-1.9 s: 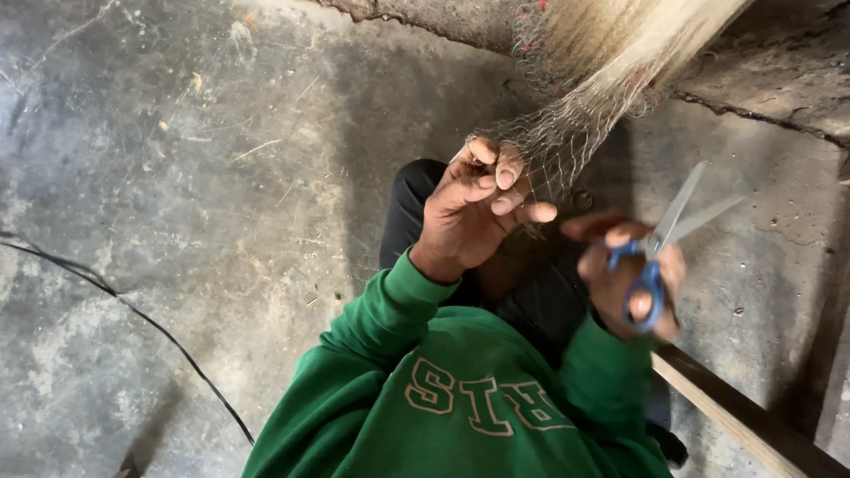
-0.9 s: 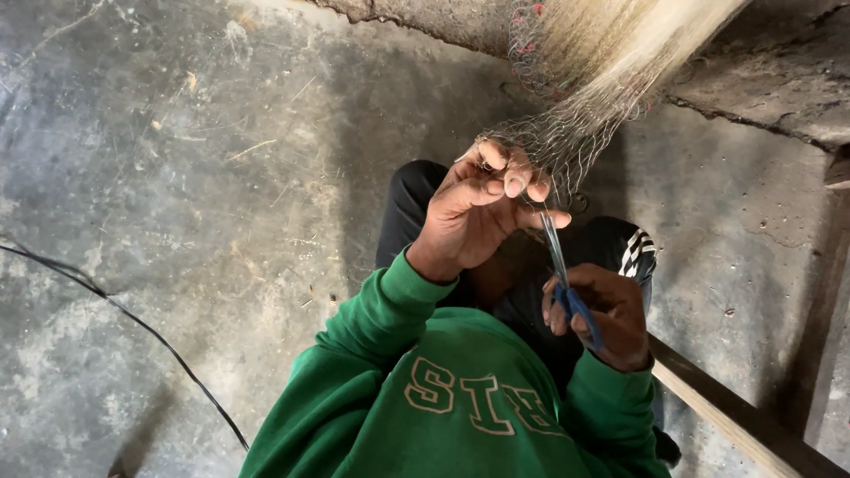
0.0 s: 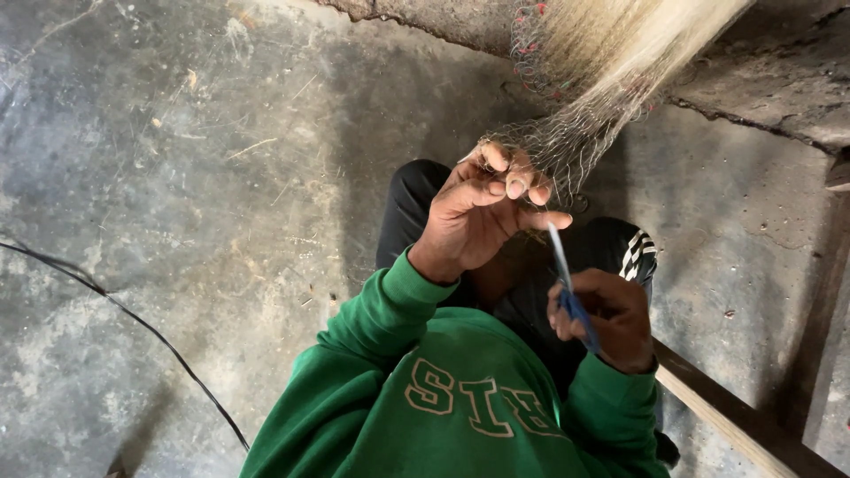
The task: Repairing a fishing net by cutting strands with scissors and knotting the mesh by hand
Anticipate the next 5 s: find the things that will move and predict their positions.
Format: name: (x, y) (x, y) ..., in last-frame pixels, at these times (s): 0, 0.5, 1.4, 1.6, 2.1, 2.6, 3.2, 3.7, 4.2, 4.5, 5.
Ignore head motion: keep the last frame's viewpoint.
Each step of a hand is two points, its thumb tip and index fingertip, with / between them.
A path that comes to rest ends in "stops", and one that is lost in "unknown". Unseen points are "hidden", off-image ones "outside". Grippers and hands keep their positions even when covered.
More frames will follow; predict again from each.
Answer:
blue-handled scissors: (568, 292) (660, 221) (629, 214) (629, 215) (626, 216) (651, 226) (586, 290) (710, 205) (780, 261) (713, 232) (669, 206)
pale nylon fishing net: (607, 73) (608, 69) (624, 66) (624, 65) (622, 63) (624, 60) (616, 44) (630, 61) (637, 65) (629, 78) (619, 71)
left hand: (501, 190)/(501, 164) (507, 198)/(497, 187) (511, 199)/(500, 190) (512, 199)/(501, 190) (512, 200)/(502, 191) (513, 195)/(502, 189) (483, 206)/(474, 192) (527, 193)/(555, 218) (563, 176)/(577, 197) (495, 168)/(536, 180) (467, 152)/(501, 164)
right hand: (562, 329)/(550, 294) (670, 240)/(691, 204) (671, 201)/(650, 198) (663, 209)/(648, 201) (661, 213)/(647, 202) (665, 223)/(678, 197) (583, 333)/(553, 298) (699, 253)/(673, 206) (729, 311)/(720, 264) (674, 281)/(662, 234) (641, 255)/(628, 212)

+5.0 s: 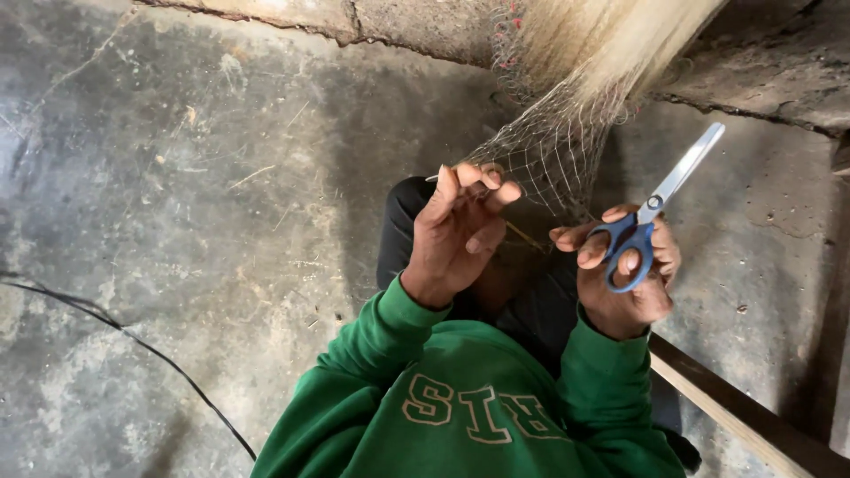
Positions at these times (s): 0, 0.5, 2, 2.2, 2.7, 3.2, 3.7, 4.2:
blue-handled scissors: (651, 208) (587, 224) (568, 223) (567, 223) (602, 233) (583, 218) (500, 254) hidden
pale nylon fishing net: (587, 80) (572, 72) (558, 79) (559, 79) (559, 75) (558, 78) (551, 66) (581, 68)
left hand: (446, 169)/(479, 179) (430, 168)/(465, 173) (416, 153)/(446, 157) (408, 154)/(443, 163) (425, 168)/(450, 169) (426, 190)/(446, 188) (403, 182)/(425, 179) (391, 165)/(413, 170)
right hand: (628, 259)/(612, 216) (584, 272)/(560, 236) (568, 270)/(543, 231) (565, 274)/(540, 230) (596, 283)/(571, 241) (567, 264)/(555, 225) (506, 257)/(507, 245) (471, 244)/(473, 244)

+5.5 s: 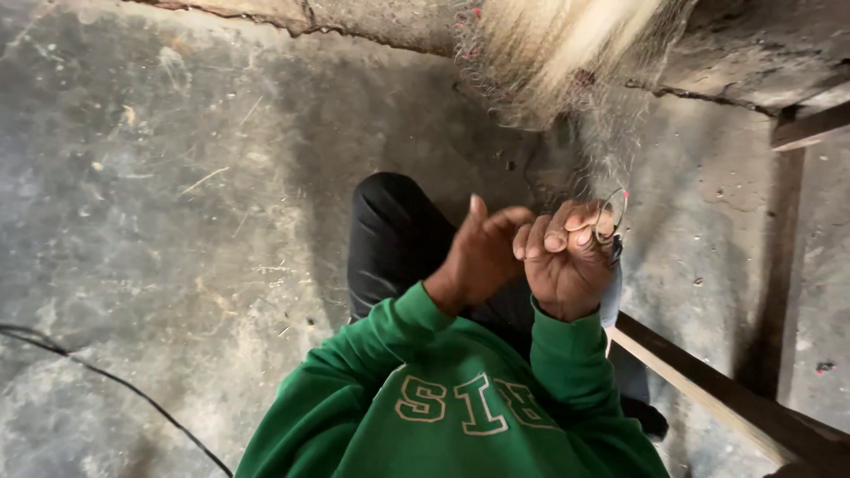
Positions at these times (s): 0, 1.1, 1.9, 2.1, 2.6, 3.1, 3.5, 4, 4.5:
pale nylon fishing net: (574, 64) (561, 73) (568, 71) (576, 74) (563, 86) (565, 89) (559, 91) (562, 94) (552, 89)
left hand: (473, 199)/(529, 216) (493, 219)/(505, 228) (547, 200)/(557, 212) (561, 197)/(566, 204) (509, 207)/(489, 190) (493, 203)/(474, 197) (488, 188)/(472, 180) (516, 238)/(496, 207) (509, 240)/(480, 217)
right hand: (584, 234)/(574, 225) (587, 219)/(574, 217) (650, 257)/(639, 253) (661, 265)/(650, 261) (638, 247)/(628, 246) (602, 230)/(595, 229) (581, 231)/(573, 230) (583, 230)/(575, 230) (565, 208)/(559, 210)

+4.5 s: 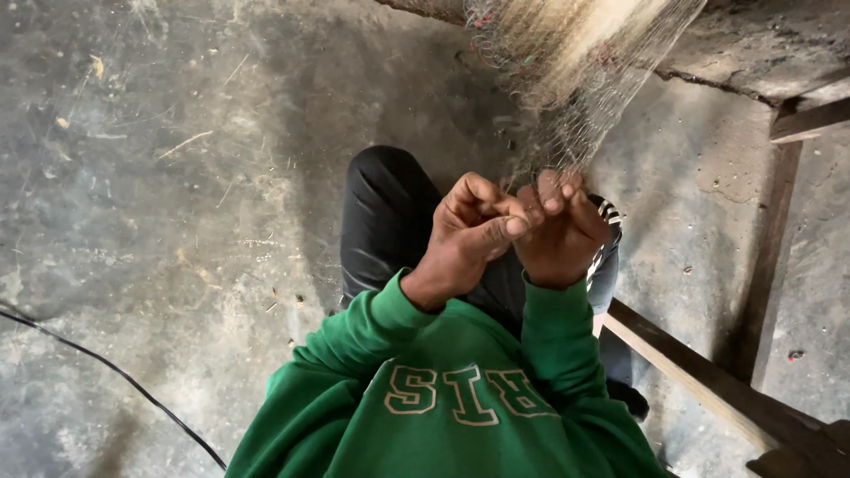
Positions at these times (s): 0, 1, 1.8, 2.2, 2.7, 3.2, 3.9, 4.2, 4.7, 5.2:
pale nylon fishing net: (579, 64) (565, 47) (555, 25) (554, 39) (556, 36) (552, 30) (553, 29) (548, 30) (543, 32) (538, 32)
yellow netting needle: hidden hidden (502, 220) (544, 207) (499, 191) (489, 186) (491, 187) (543, 200) (593, 222) (610, 220)
left hand: (522, 226)/(492, 200) (447, 168)/(418, 160) (474, 190)/(446, 176) (469, 194)/(440, 179) (457, 188)/(430, 175) (464, 193)/(431, 175) (464, 185)/(431, 174) (467, 189)/(429, 184) (466, 199)/(421, 192) (465, 199)/(415, 197)
right hand: (579, 194)/(573, 196) (495, 204)/(499, 199) (496, 195)/(491, 177) (541, 206)/(536, 192) (493, 198)/(493, 191) (487, 186)/(486, 183) (494, 185)/(489, 184) (548, 210)/(546, 193) (592, 230)/(574, 221) (607, 227)/(591, 221)

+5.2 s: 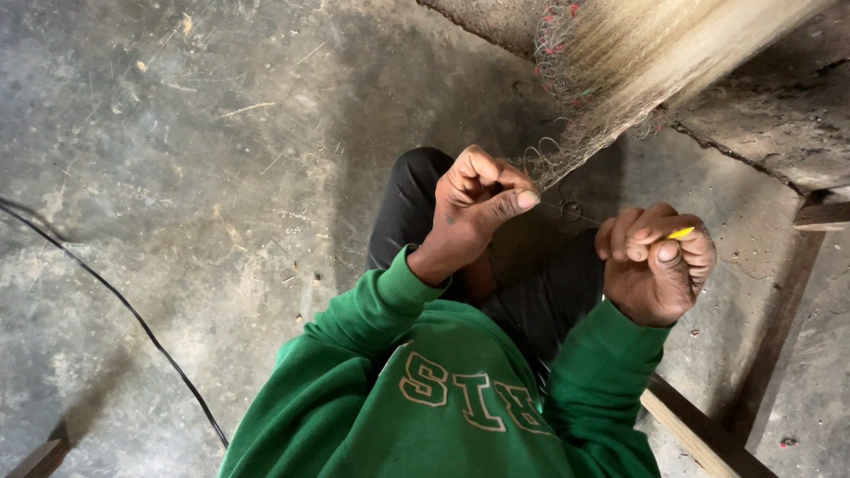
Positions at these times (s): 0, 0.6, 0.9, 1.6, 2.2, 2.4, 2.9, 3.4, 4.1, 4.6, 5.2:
pale nylon fishing net: (637, 64) (653, 53) (657, 54) (651, 61) (643, 65) (645, 69) (645, 75) (639, 77) (633, 81) stops
yellow netting needle: (679, 235) (587, 231) (583, 227) (572, 215) (592, 243) (593, 228) (573, 218) (551, 198) (570, 223) (564, 224) (581, 242)
left hand: (532, 200)/(484, 190) (524, 187)/(486, 181) (527, 192)/(482, 198) (545, 212)/(502, 228) (541, 199)/(500, 198) (541, 205)/(502, 205) (553, 216)/(507, 220) (550, 222)/(516, 226) (539, 206)/(497, 204) (544, 212)/(500, 211) (536, 204)/(495, 204)
right hand: (662, 250)/(644, 244) (584, 232)/(583, 227) (627, 237)/(612, 246) (578, 213)/(578, 213) (591, 242)/(593, 235) (588, 229)/(583, 228) (581, 215)/(580, 214) (558, 197)/(556, 186) (576, 221)/(579, 221) (572, 219)/(573, 218) (585, 235)/(585, 237)

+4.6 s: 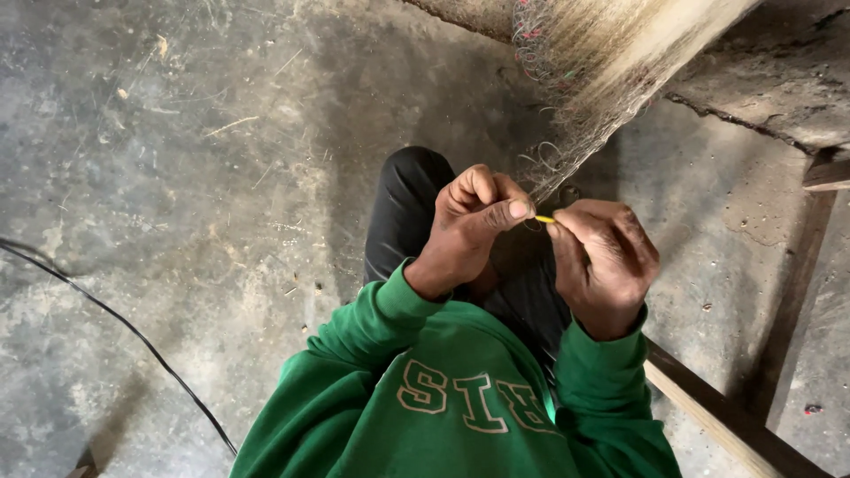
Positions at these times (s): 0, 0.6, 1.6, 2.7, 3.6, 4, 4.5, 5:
yellow netting needle: (546, 220) (565, 237) (522, 436) (552, 247) (525, 200) (589, 224) (538, 205) (531, 205)
left hand: (526, 208)/(482, 211) (518, 200)/(477, 204) (526, 210)/(485, 208) (515, 212)/(475, 217) (523, 208)/(497, 231) (504, 188)/(463, 192) (503, 191)/(462, 199) (507, 200)/(469, 203)
right hand: (552, 215)/(554, 213) (568, 230)/(570, 230) (520, 415)/(513, 416) (559, 255)/(560, 248) (520, 198)/(520, 187) (596, 218)/(585, 202) (538, 203)/(550, 202) (534, 203)/(542, 203)

